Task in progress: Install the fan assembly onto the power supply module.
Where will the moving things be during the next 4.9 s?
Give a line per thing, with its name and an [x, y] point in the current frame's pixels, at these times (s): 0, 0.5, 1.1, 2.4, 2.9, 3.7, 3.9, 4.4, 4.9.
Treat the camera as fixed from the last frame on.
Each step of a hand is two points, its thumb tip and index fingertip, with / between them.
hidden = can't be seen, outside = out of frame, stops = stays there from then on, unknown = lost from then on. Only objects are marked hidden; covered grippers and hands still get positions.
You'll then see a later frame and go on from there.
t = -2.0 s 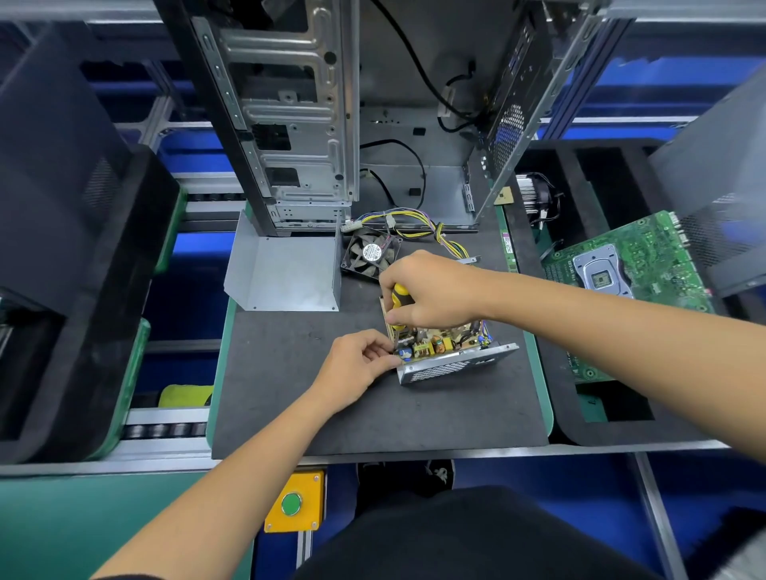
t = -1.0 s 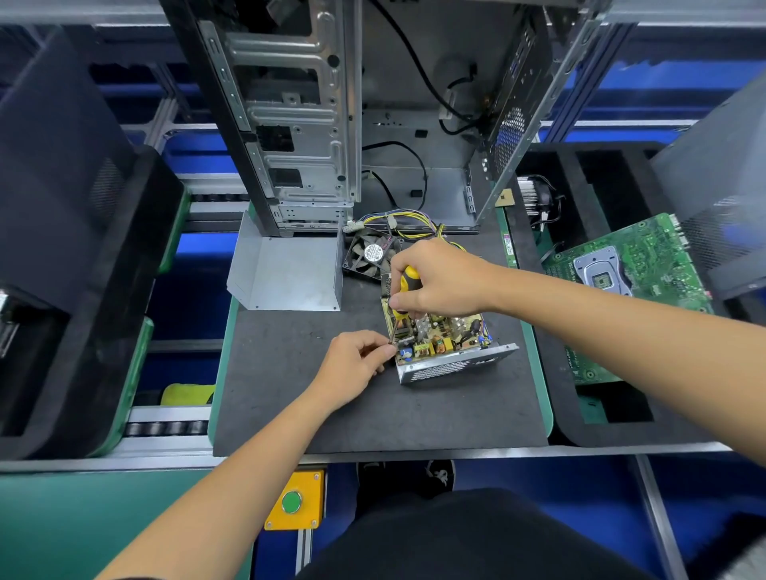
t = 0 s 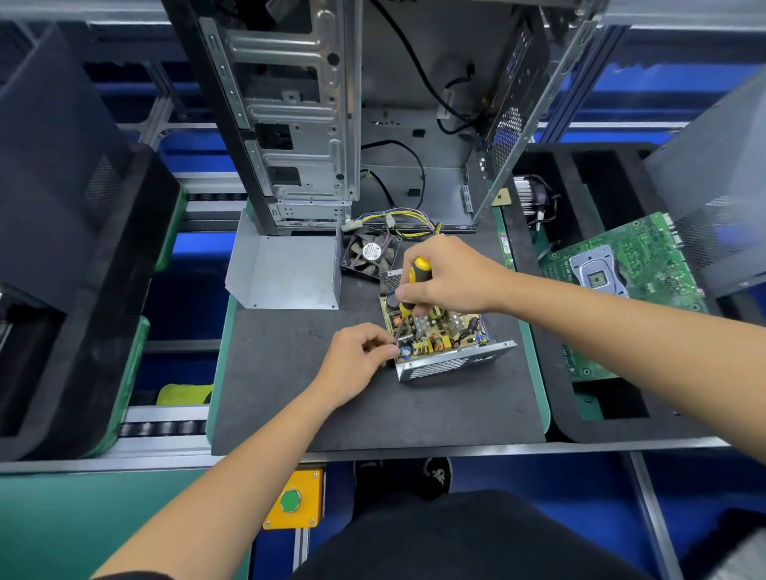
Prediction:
yellow and black screwdriver: [416, 280] [414, 281] [405, 320] [391, 347] [391, 326] [397, 339] hidden hidden hidden
left hand: [394, 348]/[396, 347] [397, 345]/[393, 344] [396, 358]/[396, 359] stops
right hand: [398, 290]/[409, 290] [397, 290]/[407, 292] [391, 336]/[398, 331] [404, 337]/[390, 347] [395, 338]/[388, 333] [404, 330]/[404, 328] [412, 324]/[411, 332] [401, 324]/[409, 329] [400, 329]/[399, 326]

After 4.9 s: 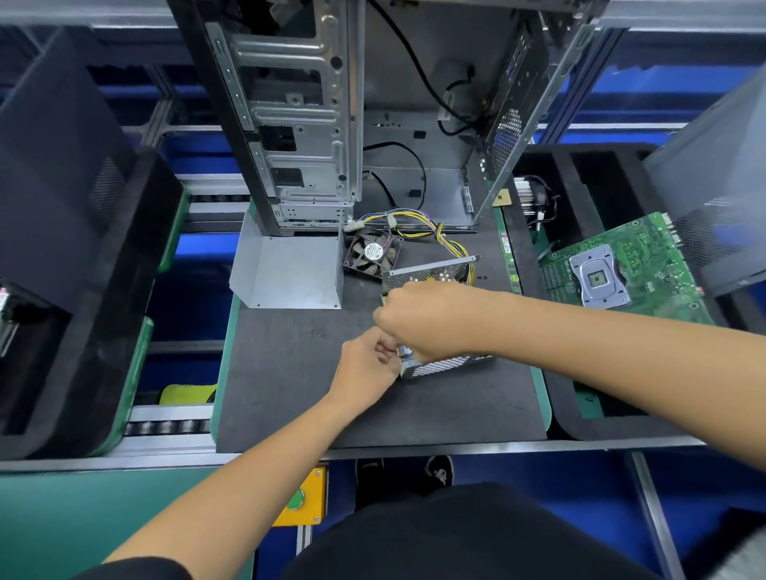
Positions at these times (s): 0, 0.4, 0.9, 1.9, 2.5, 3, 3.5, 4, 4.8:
right hand: [403, 327]/[402, 324] [401, 324]/[401, 308] [403, 330]/[400, 311] [409, 330]/[401, 312] [414, 323]/[402, 315] [413, 321]/[404, 316] [405, 322]/[401, 315] [413, 316]/[409, 316] [422, 313]/[423, 310]

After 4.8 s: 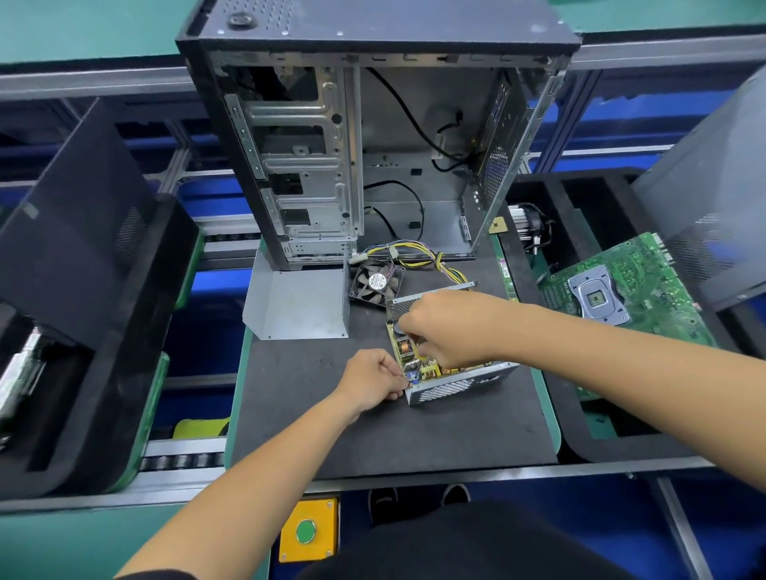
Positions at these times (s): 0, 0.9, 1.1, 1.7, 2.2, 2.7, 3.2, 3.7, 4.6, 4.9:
yellow and black screwdriver: hidden [484, 288] [494, 317] [523, 323] [479, 294] [493, 209] [410, 306] [402, 334] [410, 316] [414, 318]
left hand: [405, 384]/[397, 377] [415, 390]/[394, 361] [422, 386]/[392, 327] [442, 376]/[427, 331] [434, 375]/[415, 335] [408, 381]/[393, 341] [406, 383]/[393, 367] [404, 381]/[398, 367] [407, 381]/[397, 367] [411, 380]/[400, 367]
right hand: [424, 338]/[424, 335] [490, 297]/[502, 296] [492, 348]/[510, 331] [467, 325]/[463, 286] [463, 312]/[469, 303] [481, 222]/[485, 233] [392, 316]/[406, 315] [391, 345]/[403, 338] [395, 325]/[406, 323] [399, 330]/[409, 326]

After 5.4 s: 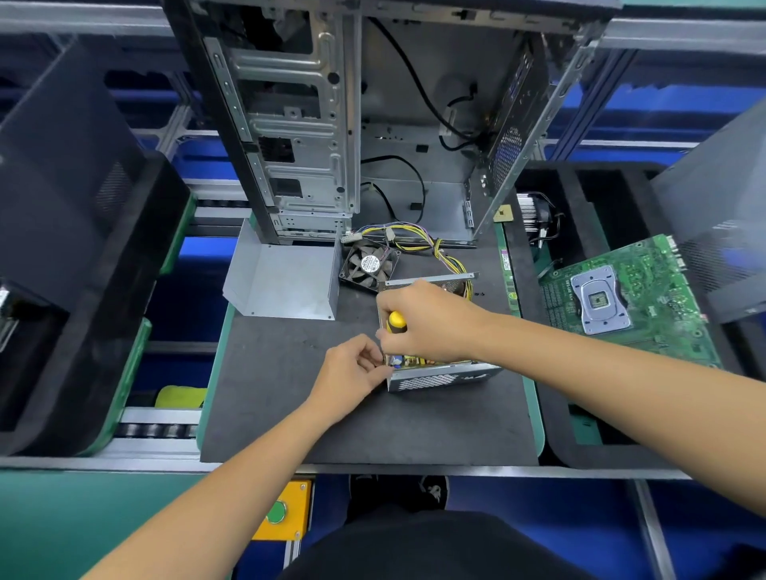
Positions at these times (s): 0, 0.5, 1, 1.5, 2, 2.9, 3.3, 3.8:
yellow and black screwdriver: [396, 323] [392, 318] [394, 311] [396, 309] [399, 300] [396, 311] [391, 321] [390, 328]
left hand: [388, 368]/[382, 360] [389, 374]/[386, 356] [388, 368]/[384, 360] [388, 367]/[383, 363] [375, 354]/[382, 350] [389, 362]/[387, 362] stops
right hand: [380, 333]/[396, 328] [374, 328]/[391, 324] [375, 320]/[391, 318] [375, 318]/[393, 317] [376, 309]/[395, 310] [378, 321]/[401, 319] [379, 335]/[393, 326] [378, 340]/[389, 330]

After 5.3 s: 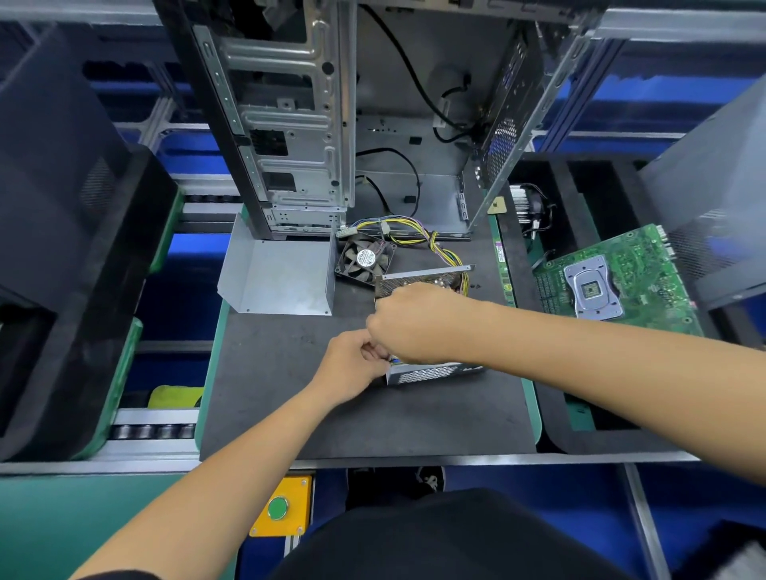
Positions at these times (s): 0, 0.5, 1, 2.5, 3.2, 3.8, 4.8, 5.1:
yellow and black screwdriver: hidden hidden hidden hidden hidden hidden [470, 221] [506, 237]
left hand: [379, 367]/[376, 370] [376, 366]/[379, 358] [384, 362]/[384, 350] [379, 357]/[377, 337] [384, 361]/[376, 334] [386, 362]/[379, 325] [436, 244]/[436, 250] [489, 265]/[477, 263]
right hand: [387, 328]/[388, 324] [396, 334]/[392, 340] [385, 324]/[403, 324] unknown

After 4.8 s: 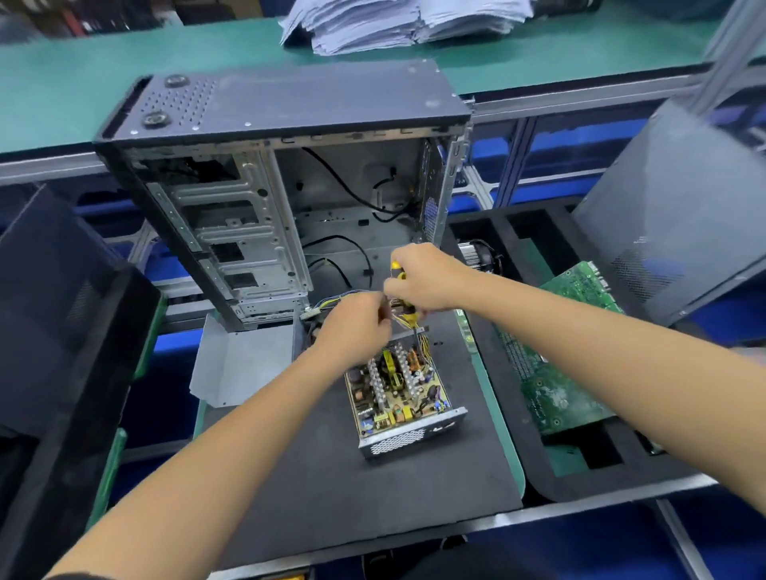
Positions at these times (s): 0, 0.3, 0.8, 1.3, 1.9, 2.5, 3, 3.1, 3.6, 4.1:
yellow and black screwdriver: [402, 293] [446, 297] [457, 305] [459, 296] [437, 263] [395, 261] [369, 265] [367, 264] [376, 261] [435, 300]
left hand: [382, 316]/[383, 320] [440, 323]/[429, 323] [441, 337]/[440, 327] [446, 317]/[444, 319] [428, 328]/[423, 324] [388, 322]/[385, 329] [354, 324]/[358, 327] [355, 327]/[358, 328] [373, 326]/[373, 328] [440, 358]/[439, 351]
right hand: [388, 281]/[405, 283] [438, 277]/[440, 274] [445, 288]/[448, 289] [451, 277]/[451, 276] [429, 240]/[437, 241] [387, 234]/[392, 231] [360, 237]/[365, 236] [357, 237]/[363, 235] [363, 237]/[368, 241] [424, 283]/[429, 294]

